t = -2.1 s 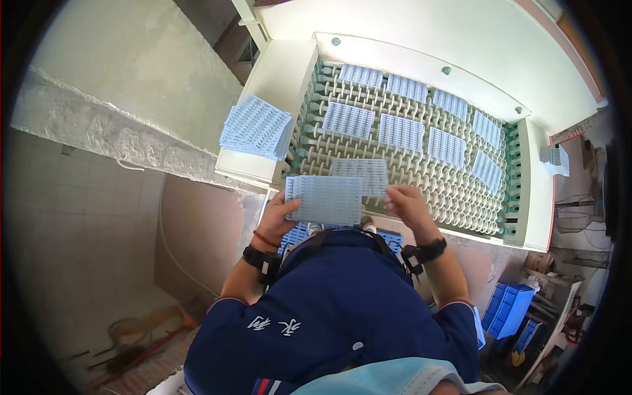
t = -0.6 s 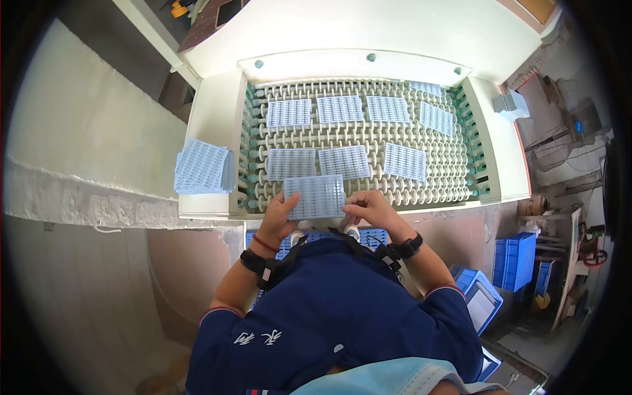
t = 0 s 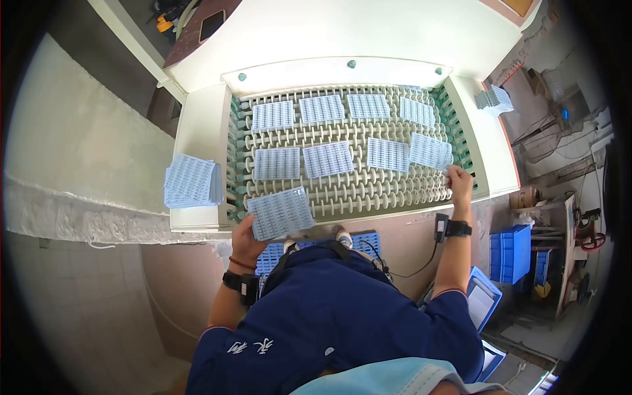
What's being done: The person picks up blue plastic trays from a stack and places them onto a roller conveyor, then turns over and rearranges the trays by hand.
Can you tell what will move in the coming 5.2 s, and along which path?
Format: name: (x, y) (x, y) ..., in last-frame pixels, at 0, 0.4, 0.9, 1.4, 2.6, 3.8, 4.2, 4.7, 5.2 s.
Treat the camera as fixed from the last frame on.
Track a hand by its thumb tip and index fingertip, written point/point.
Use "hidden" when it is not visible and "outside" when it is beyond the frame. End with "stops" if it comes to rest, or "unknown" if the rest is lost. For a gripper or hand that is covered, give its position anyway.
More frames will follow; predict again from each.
stack of light blue perforated trays: (280, 213) (288, 214) (277, 207) (285, 194) hidden (239, 149) stops
stack of light blue perforated trays: (192, 181) (192, 181) (192, 181) (192, 181) (188, 183) (281, 212) (270, 222) (266, 228) (272, 220)
light blue perforated tray: (431, 151) (388, 103) stops
light blue perforated tray: hidden hidden (314, 202) (290, 139) stops
light blue perforated tray: hidden hidden hidden (421, 177) hidden (383, 139) stops
light blue perforated tray: hidden hidden hidden hidden hidden hidden (325, 170) (268, 188) (266, 130)
left hand: (252, 214)/(267, 203) (267, 213)/(276, 205) (271, 207)/(262, 193) (283, 209)/(279, 186) (228, 261)/(226, 245) (260, 225)/(268, 208) (238, 225)/(255, 215) (243, 236)/(249, 222) (248, 224)/(259, 213)
right hand: (448, 168)/(445, 168) (380, 184)/(381, 184) (361, 194)/(363, 198) (440, 179)/(441, 180) (199, 210)/(184, 166) (309, 223)/(312, 191) (353, 181)/(350, 184) (302, 190)/(305, 194) (353, 173)/(351, 177)

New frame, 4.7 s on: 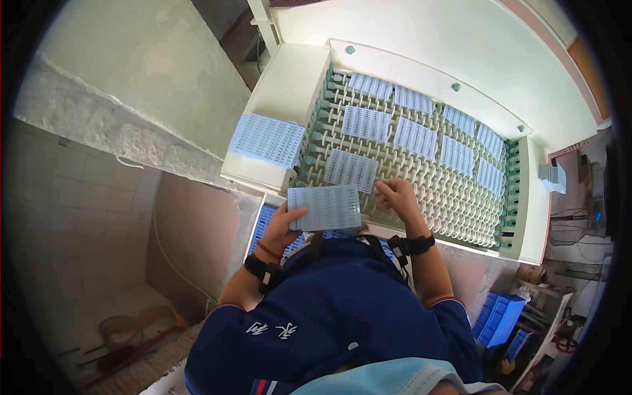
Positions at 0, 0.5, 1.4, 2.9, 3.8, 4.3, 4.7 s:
stack of light blue perforated trays: (324, 207) (331, 201) (353, 201) (318, 212) (341, 202) (325, 212) (325, 214)
light blue perforated tray: (351, 171) (382, 98) stops
light blue perforated tray: hidden (410, 177) (428, 117) stops
light blue perforated tray: hidden hidden (466, 188) (495, 163) stops
light blue perforated tray: hidden hidden hidden (376, 182) (425, 165) stops
light blue perforated tray: hidden hidden hidden hidden (480, 193) (465, 176) (465, 176)
left hand: (303, 208)/(311, 196) (311, 198)/(325, 190) (336, 199)/(349, 190) (298, 219)/(306, 204) (331, 203)/(339, 192) (301, 215)/(318, 200) (304, 218)/(313, 201)
right hand: (377, 185)/(376, 190) (425, 188)/(421, 191) (466, 204)/(460, 205) (396, 187)/(395, 190) (468, 209)/(465, 211) (499, 229)/(496, 228) (387, 206)/(383, 208)

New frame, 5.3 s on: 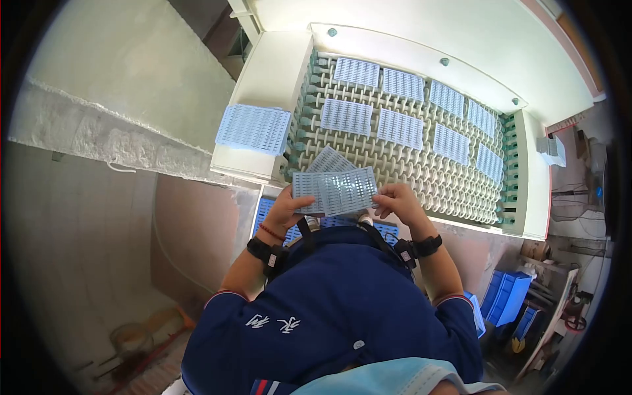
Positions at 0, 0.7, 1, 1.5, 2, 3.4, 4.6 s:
stack of light blue perforated trays: (321, 193) (316, 202) (313, 210) (341, 189) (337, 187) (334, 189) (329, 186)
light blue perforated tray: (331, 165) (339, 160) (335, 152) (347, 139) stops
light blue perforated tray: (349, 191) (406, 157) stops
light blue perforated tray: hidden hidden hidden hidden (473, 169) (497, 147) (497, 147)
left hand: (313, 198)/(318, 182) (291, 199)/(303, 190) (290, 207)/(298, 197) (323, 192)/(329, 179) (325, 188)/(330, 176) (310, 188)/(319, 179) (311, 185)/(321, 177)
right hand: (377, 197)/(376, 199) (355, 189)/(360, 175) (354, 174)/(343, 163) (376, 195)/(375, 197) (487, 178)/(486, 180) (372, 197)/(370, 200) (428, 172)/(426, 179)

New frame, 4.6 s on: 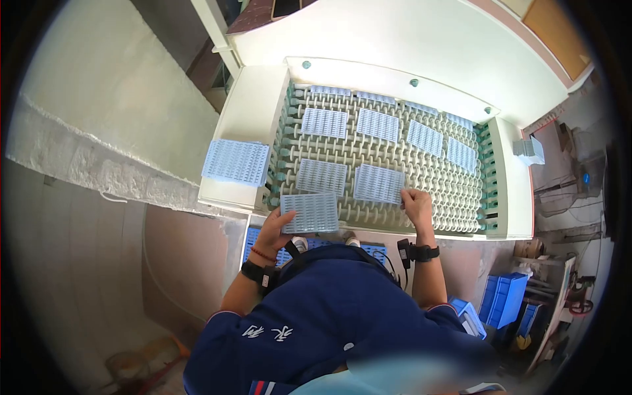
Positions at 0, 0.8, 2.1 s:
stack of light blue perforated trays: (309, 212) (333, 208) (299, 221)
light blue perforated tray: (377, 184) (380, 158) (380, 158)
light blue perforated tray: hidden (394, 189) (461, 175)
left hand: (292, 212)/(301, 204) (316, 209)/(327, 201) (274, 225)/(287, 212)
right hand: (403, 190)/(402, 197) (416, 202)/(412, 203) (364, 194)/(363, 201)

